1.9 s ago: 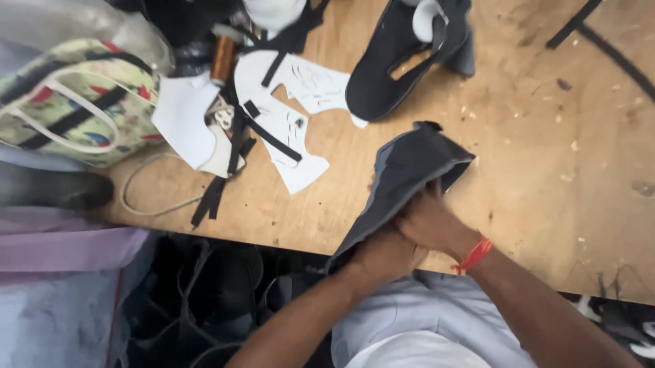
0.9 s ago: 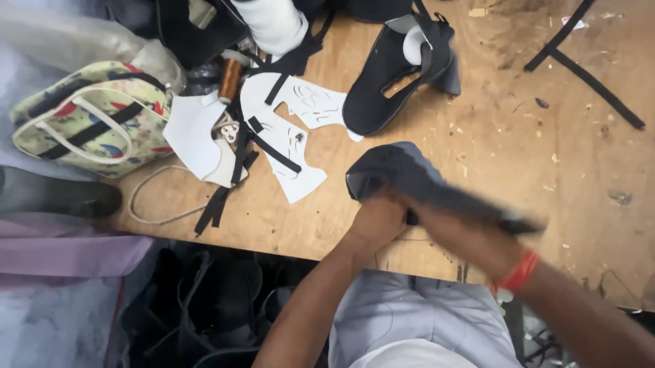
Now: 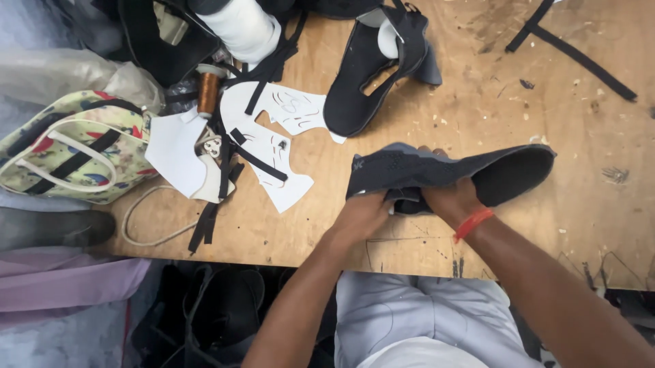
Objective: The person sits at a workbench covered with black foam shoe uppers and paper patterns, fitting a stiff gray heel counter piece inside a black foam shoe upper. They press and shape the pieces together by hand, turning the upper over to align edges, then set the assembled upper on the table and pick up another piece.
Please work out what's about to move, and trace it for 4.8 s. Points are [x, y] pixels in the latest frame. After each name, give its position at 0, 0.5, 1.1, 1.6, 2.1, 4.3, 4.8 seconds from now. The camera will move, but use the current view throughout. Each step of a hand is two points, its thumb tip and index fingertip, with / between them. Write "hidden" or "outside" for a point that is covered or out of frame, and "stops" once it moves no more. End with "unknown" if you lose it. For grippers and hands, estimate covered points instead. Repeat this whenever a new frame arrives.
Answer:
black shoe upper with gray trim: [445, 174] [446, 165] [432, 187] [449, 164] [437, 167] hidden hidden
black shoe upper with gray trim: [379, 67] [379, 67] [379, 67] [379, 67] [379, 67] [448, 204] [421, 229]
left hand: [392, 201]/[390, 190] [397, 209]/[399, 176] [427, 230]/[408, 201] [429, 247]/[421, 190] [449, 247]/[438, 189] [410, 230]/[419, 221] [380, 193]/[368, 144]
right hand: [420, 170]/[417, 161] [428, 176]/[421, 158] [439, 224]/[413, 210] [432, 172]/[425, 145] [412, 187]/[405, 166] [478, 270]/[469, 228] [493, 220]/[451, 179]

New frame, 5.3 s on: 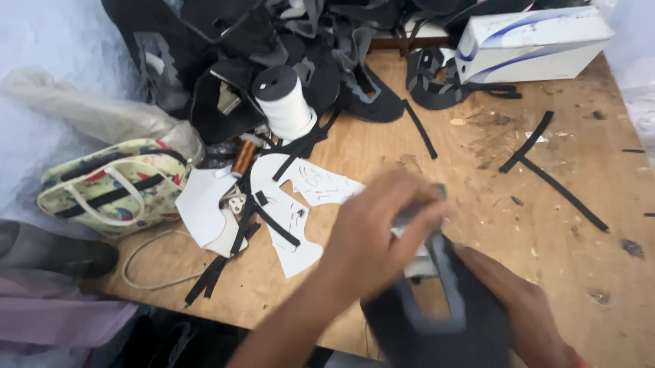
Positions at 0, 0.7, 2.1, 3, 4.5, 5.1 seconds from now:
black shoe upper with gray trim: [435, 302] [393, 245] [422, 231] [411, 224] [405, 225] [405, 251]
left hand: [440, 229]/[436, 226] [397, 273]/[399, 240] [431, 274]/[425, 238] [429, 274]/[419, 243] [403, 236]/[404, 227] [394, 287]/[398, 272]
right hand: [475, 297]/[458, 254] [384, 285]/[373, 271] [429, 264]/[430, 261] [443, 216]/[438, 210] [425, 278]/[417, 250] [416, 259]/[407, 242]

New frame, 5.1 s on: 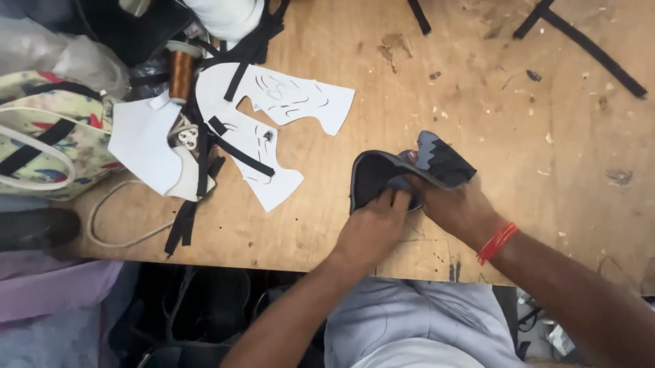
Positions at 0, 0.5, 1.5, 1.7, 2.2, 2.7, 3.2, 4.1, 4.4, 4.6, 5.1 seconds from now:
black shoe upper with gray trim: [404, 172] [396, 153] [428, 163] [433, 160] [435, 175] [353, 173] [366, 179] [394, 151] [398, 150] stops
left hand: [392, 216]/[396, 198] [392, 188]/[396, 170] [398, 226]/[402, 203] [399, 220]/[407, 193] [409, 245]/[412, 234] [365, 172]/[365, 157] [391, 206]/[380, 164] [401, 157]/[406, 141] [410, 168]/[412, 134] [405, 166]/[408, 137] [400, 163]/[401, 145]
right hand: [418, 181]/[405, 161] [426, 197]/[407, 165] [427, 168]/[422, 161] [423, 173]/[416, 159] [402, 206]/[396, 176] [389, 188]/[386, 172] [402, 194]/[390, 183] [420, 189]/[411, 174] [425, 189]/[421, 179] [421, 182]/[416, 173] [419, 186]/[415, 174]

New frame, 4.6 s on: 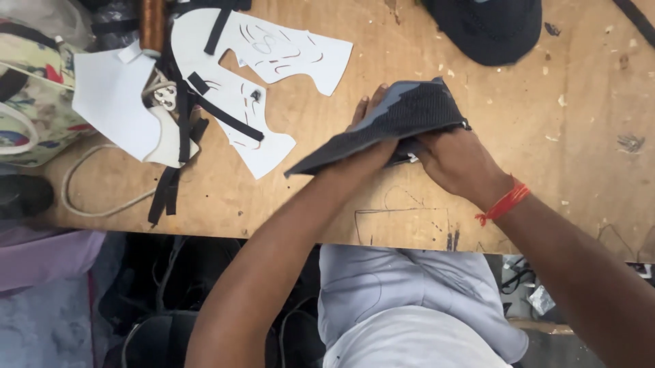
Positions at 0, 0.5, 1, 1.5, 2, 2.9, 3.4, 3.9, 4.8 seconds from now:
black shoe upper with gray trim: [394, 123] [392, 118] [391, 118] [386, 117] [367, 133] [413, 129] [423, 139] [425, 119] [425, 129]
left hand: [399, 130]/[403, 98] [393, 127]/[395, 106] [390, 138]/[390, 119] [391, 182]/[392, 151] [408, 213]/[396, 176] [355, 160]/[359, 140] [368, 167]/[367, 151] [368, 172]/[379, 138] [392, 184]/[380, 149]
right hand: [416, 148]/[410, 138] [413, 152]/[409, 139] [391, 195]/[399, 139] [387, 156]/[381, 133] [387, 177]/[379, 155] [392, 153]/[384, 147] [378, 171]/[375, 134] [401, 135]/[398, 120] [412, 151]/[399, 128]

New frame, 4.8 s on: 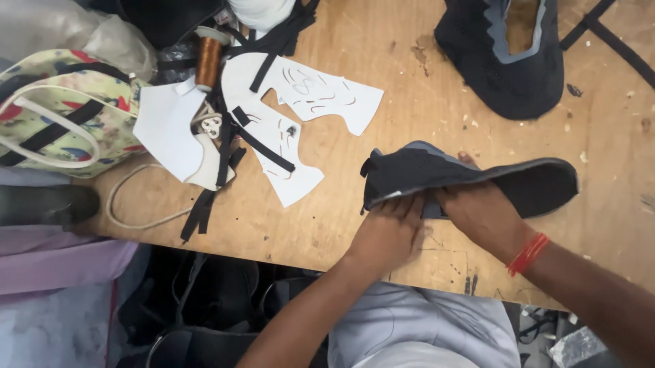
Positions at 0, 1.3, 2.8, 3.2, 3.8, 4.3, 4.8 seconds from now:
black shoe upper with gray trim: [504, 53] [504, 53] [511, 157] [546, 278] [433, 276] [442, 254] [437, 175]
left hand: [425, 228]/[415, 194] [461, 271]/[440, 209] [441, 153]/[474, 154] [514, 350]/[518, 324] outside/[424, 325] [426, 326]/[436, 292] [432, 216]/[432, 181]
right hand: [446, 198]/[434, 175] [438, 194]/[430, 178] [584, 154]/[593, 138] outside [549, 315]/[549, 290] [515, 289]/[509, 273] [442, 233]/[425, 220]

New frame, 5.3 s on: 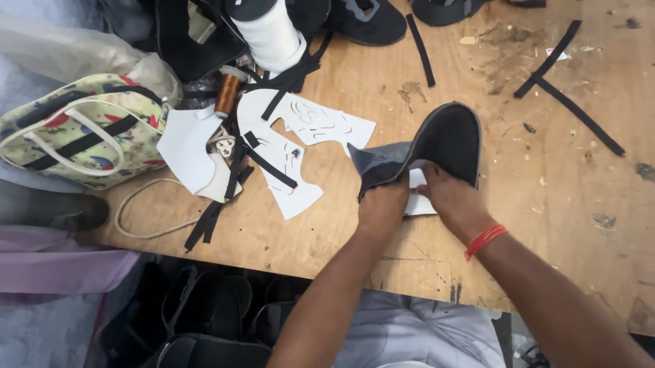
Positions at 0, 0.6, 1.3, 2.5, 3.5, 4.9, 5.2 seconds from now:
black shoe upper with gray trim: [420, 155] [414, 167] [439, 150] [450, 192] [423, 188] [436, 204] [436, 197]
left hand: [397, 194]/[401, 179] [417, 203]/[414, 176] [428, 198]/[416, 176] [436, 212]/[434, 189] [406, 228]/[409, 203] [415, 245]/[420, 238] [407, 251]/[406, 256]
right hand: [422, 188]/[426, 168] [429, 187]/[429, 183] [418, 166]/[418, 152] [438, 206]/[437, 196] [437, 218]/[422, 194] [461, 211]/[452, 202] [456, 207]/[448, 200]

